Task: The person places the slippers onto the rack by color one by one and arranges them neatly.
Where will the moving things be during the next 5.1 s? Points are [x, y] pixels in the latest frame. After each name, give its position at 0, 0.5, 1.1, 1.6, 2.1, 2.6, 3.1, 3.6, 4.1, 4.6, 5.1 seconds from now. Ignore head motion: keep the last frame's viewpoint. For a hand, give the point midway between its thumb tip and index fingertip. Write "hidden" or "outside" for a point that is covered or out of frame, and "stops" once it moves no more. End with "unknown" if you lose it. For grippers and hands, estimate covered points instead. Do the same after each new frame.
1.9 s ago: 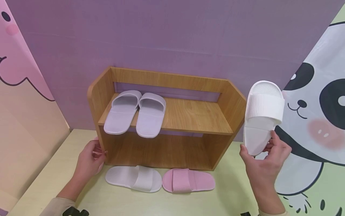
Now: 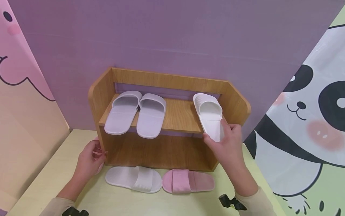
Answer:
left hand: [114, 147] [114, 147] [114, 147] [114, 147] [114, 148] [114, 148] [114, 148] [114, 148] [114, 148] [114, 148] [111, 156]
right hand: [217, 127] [216, 126] [214, 126] [214, 127] [216, 129] [232, 142] [231, 148] [228, 149] stops

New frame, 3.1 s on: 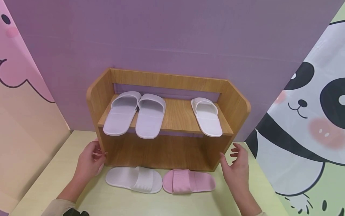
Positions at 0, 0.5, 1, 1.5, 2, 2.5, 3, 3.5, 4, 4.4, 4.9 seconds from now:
left hand: [114, 148] [114, 148] [114, 148] [114, 148] [112, 157] [126, 168] [133, 174] [132, 177] [128, 178] [128, 179] [127, 175]

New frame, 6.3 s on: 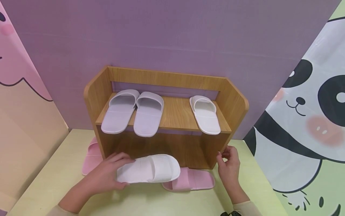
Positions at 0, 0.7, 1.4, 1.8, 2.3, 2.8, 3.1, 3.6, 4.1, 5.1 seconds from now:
white slipper: [148, 170] [159, 165] [167, 159] [170, 151] [168, 131] [174, 117] [176, 112] [177, 108] [177, 109] [179, 112]
left hand: [139, 170] [148, 170] [154, 168] [157, 164] [160, 147] [171, 132] [175, 127] [179, 120] [181, 120] [183, 125]

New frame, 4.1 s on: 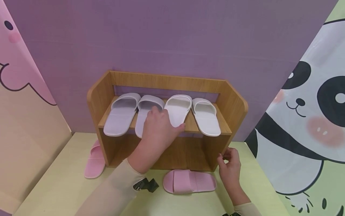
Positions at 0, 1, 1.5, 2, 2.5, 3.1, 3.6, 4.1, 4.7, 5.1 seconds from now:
white slipper: [177, 112] [180, 114] [181, 115] stops
left hand: [181, 122] [184, 127] [186, 131] [189, 131] [189, 130] [188, 131] [181, 139] [162, 152] [135, 157] [117, 157]

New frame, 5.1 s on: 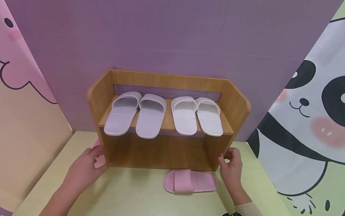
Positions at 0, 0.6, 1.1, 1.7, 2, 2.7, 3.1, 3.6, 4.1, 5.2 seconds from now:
pink slipper: [98, 157] [98, 157] [98, 157] [98, 157] [97, 157] [97, 156] [96, 153] [92, 147] [89, 143] [82, 130]
left hand: [118, 156] [109, 159] [111, 159] [111, 161] [110, 162] [110, 161] [107, 159] [102, 154] [99, 151] [95, 143]

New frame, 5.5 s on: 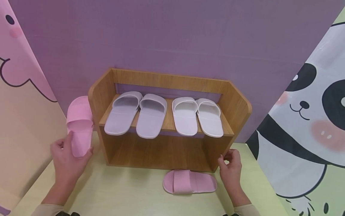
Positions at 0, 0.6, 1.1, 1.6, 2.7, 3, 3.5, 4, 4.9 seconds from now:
pink slipper: [80, 125] [74, 120] [71, 117] [64, 115] [90, 119] [104, 123] [122, 129] [135, 136] [156, 157]
left hand: [92, 140] [88, 137] [84, 136] [79, 134] [100, 139] [111, 143] [121, 147] [132, 152] [147, 167]

